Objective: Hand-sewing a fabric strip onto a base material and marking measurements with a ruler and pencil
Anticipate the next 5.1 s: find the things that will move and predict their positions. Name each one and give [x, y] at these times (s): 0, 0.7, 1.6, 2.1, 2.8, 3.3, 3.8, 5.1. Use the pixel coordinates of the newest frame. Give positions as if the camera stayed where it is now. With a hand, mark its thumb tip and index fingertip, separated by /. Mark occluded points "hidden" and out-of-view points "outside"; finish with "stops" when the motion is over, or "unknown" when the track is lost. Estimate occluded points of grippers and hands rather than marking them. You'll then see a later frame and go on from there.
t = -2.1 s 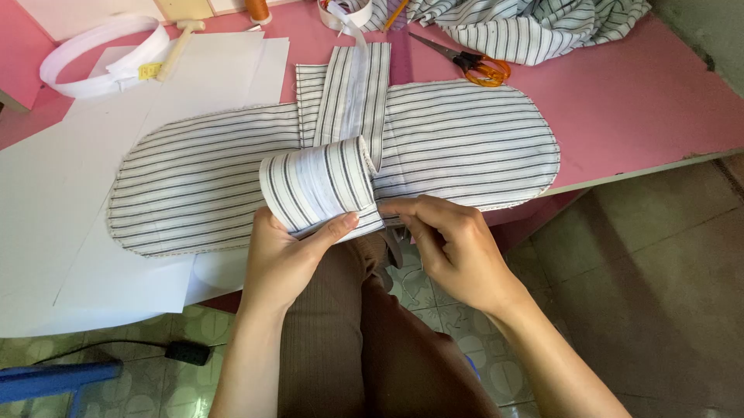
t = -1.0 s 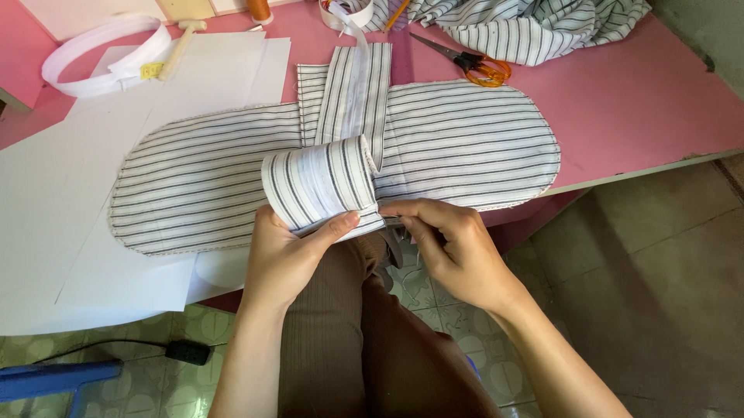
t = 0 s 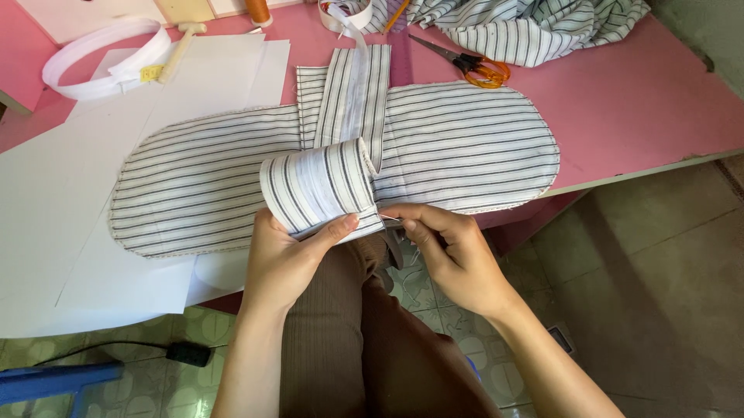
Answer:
sewing needle with white thread: [389, 218] [387, 220] [595, 156] [688, 143] outside hidden hidden [395, 207]
right hand: [408, 217]/[376, 205] [398, 213]/[378, 211] [618, 149]/[596, 165] [706, 140]/[699, 139] outside outside unknown

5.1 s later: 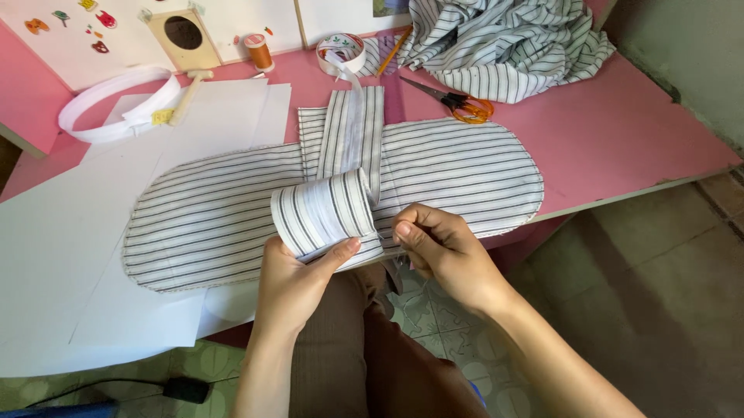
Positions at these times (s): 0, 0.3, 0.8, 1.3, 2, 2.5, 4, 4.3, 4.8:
striped fabric strip: [327, 197] [324, 193] [327, 195] [328, 195] [325, 197] [326, 197] [326, 195] [335, 187] [334, 182]
sewing needle with white thread: [395, 236] [355, 242] [351, 269] [411, 241] [377, 250] [384, 254] [372, 225] [376, 220] [374, 219]
left hand: [367, 238]/[352, 219] [356, 237]/[351, 225] [356, 234]/[350, 229] [359, 236]/[353, 233] [365, 239]/[348, 223] [357, 236]/[349, 223] [354, 241]/[344, 223] [345, 242]/[305, 204] [360, 247]/[344, 246]
right hand: [405, 225]/[397, 243] [367, 260]/[355, 249] [370, 292]/[363, 272] [421, 241]/[422, 231] [396, 251]/[375, 247] [399, 249]/[381, 254] [365, 227]/[365, 230] [373, 219]/[371, 231] [375, 219]/[387, 239]

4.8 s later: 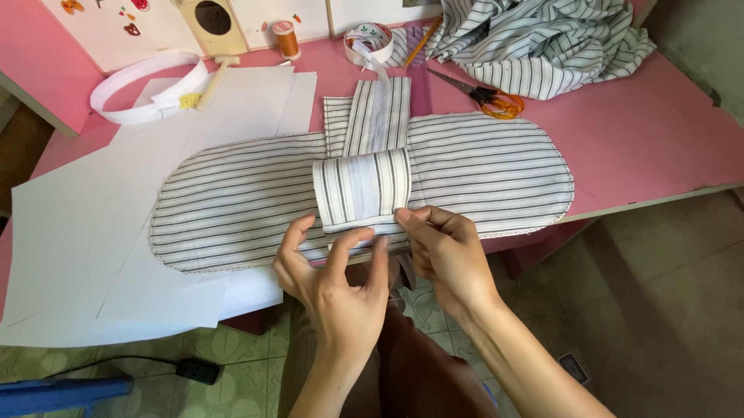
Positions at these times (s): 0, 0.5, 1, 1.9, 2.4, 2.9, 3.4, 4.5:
striped fabric strip: [363, 172] [356, 175] [368, 165] [366, 178] [374, 134] [331, 19] [330, 46] [335, 46]
sewing needle with white thread: [401, 211] [397, 212] [403, 205] [404, 225] [405, 225] [387, 170] [475, 84] [543, 26]
left hand: [386, 239]/[371, 237] [362, 240]/[362, 250] [313, 232]/[306, 222] [308, 197]/[313, 227] [364, 128]/[331, 107] [316, 23]/outside [336, 92]/[340, 66] [279, 92]/[283, 111]
right hand: [401, 211]/[413, 233] [395, 213]/[401, 231] [403, 204]/[412, 226] [401, 225]/[416, 240] [402, 226]/[411, 239] [380, 172]/[391, 187] [471, 109]/[470, 111] [550, 26]/[549, 31]

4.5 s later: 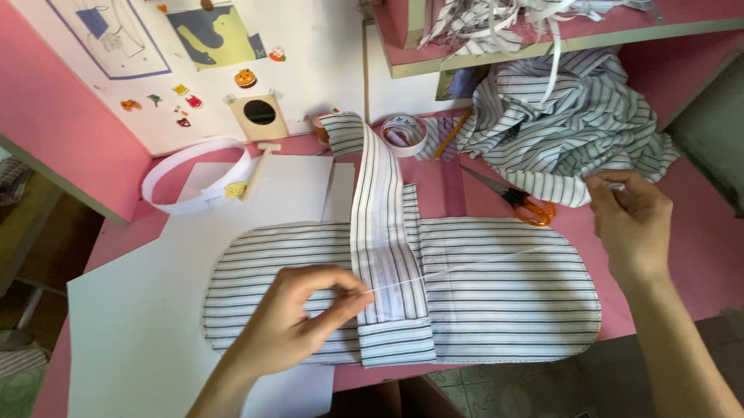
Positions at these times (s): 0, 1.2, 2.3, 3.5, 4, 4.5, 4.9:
sewing needle with white thread: [588, 180] hidden hidden hidden hidden hidden [533, 234]
translucent purple ruler: [452, 181] [452, 181] [452, 181] [452, 181] [451, 125] [371, 195] [413, 307]
orange pencil: [453, 132] [453, 132] [453, 132] [447, 152] [487, 161] [479, 183] [478, 335]
left hand: [371, 299]/[370, 306] [428, 334]/[433, 277] [420, 341]/[399, 238] [420, 343]/[388, 231] [421, 336]/[388, 235] [421, 339]/[392, 242] [318, 309]/[315, 311]
right hand: [595, 181]/[594, 186] [463, 321]/[460, 303] [483, 299]/[488, 300] [445, 151]/[451, 141] [469, 157]/[473, 157] [432, 171]/[423, 173] [439, 316]/[433, 307]

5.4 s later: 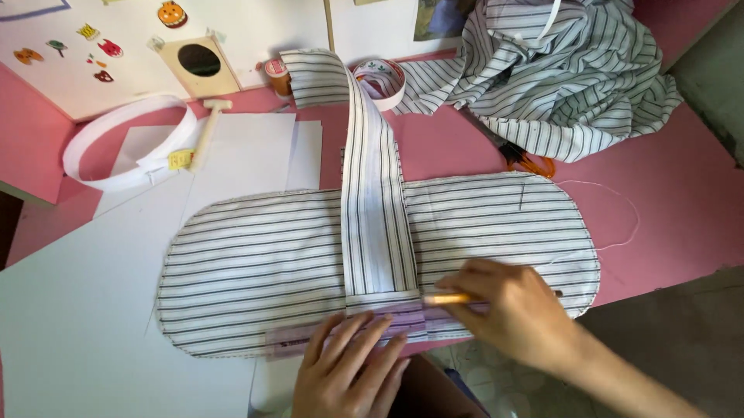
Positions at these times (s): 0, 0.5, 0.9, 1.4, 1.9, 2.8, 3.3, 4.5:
translucent purple ruler: [407, 326] [399, 309] [395, 306] [393, 300] [390, 299] [388, 303] stops
orange pencil: [488, 297] [463, 270] [474, 257] [493, 215] [515, 133] [486, 239] [483, 239] [413, 260]
left hand: [408, 359]/[403, 339] [414, 347]/[405, 319] [413, 341]/[401, 317] [413, 338]/[399, 315] [412, 336]/[396, 313] stops
right hand: [440, 309]/[428, 296] [427, 278]/[446, 288] [438, 267]/[457, 275] [476, 225]/[442, 190] [481, 216]/[451, 193] [414, 243]/[443, 275] [409, 248]/[441, 275] [344, 273]/[380, 279]

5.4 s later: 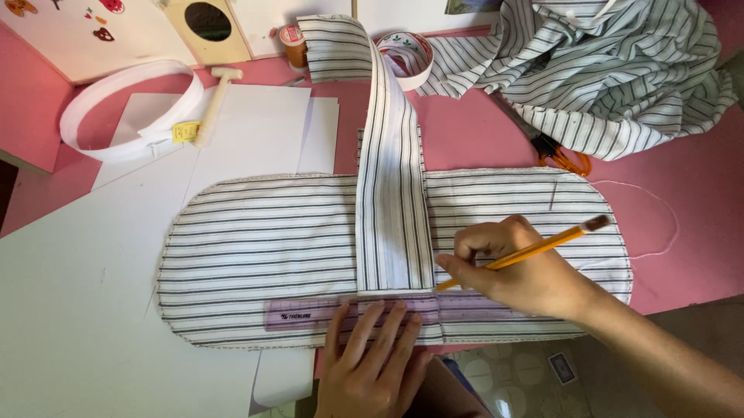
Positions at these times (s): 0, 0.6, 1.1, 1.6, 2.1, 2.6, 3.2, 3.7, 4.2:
striped fabric strip: [389, 145] [389, 145] [389, 145] [389, 145] [389, 145] [405, 169] [381, 184] stops
oval striped fabric base: [394, 258] [394, 258] [394, 258] [394, 258] [394, 258] [409, 278] stops
sewing needle with white thread: [553, 194] [553, 194] [553, 194] [553, 194] [699, 136] [591, 234] [474, 341] [468, 338] [467, 331]
translucent purple ruler: [415, 310] [395, 337] [243, 139] [219, 147] stops
orange pencil: [522, 254] [494, 167] [505, 110] stops
left hand: [432, 350]/[418, 319] [368, 365]/[346, 334] [212, 190]/[204, 157] [289, 165]/[269, 133] [390, 283]/[347, 210] [421, 336]/[400, 301] [452, 354]/[437, 335] [440, 337]/[432, 332] [442, 339]/[437, 333]
right hand: [443, 256]/[480, 275] [504, 191]/[504, 182] [539, 124]/[531, 105] [586, 196]/[568, 186] outside/[720, 155] unknown

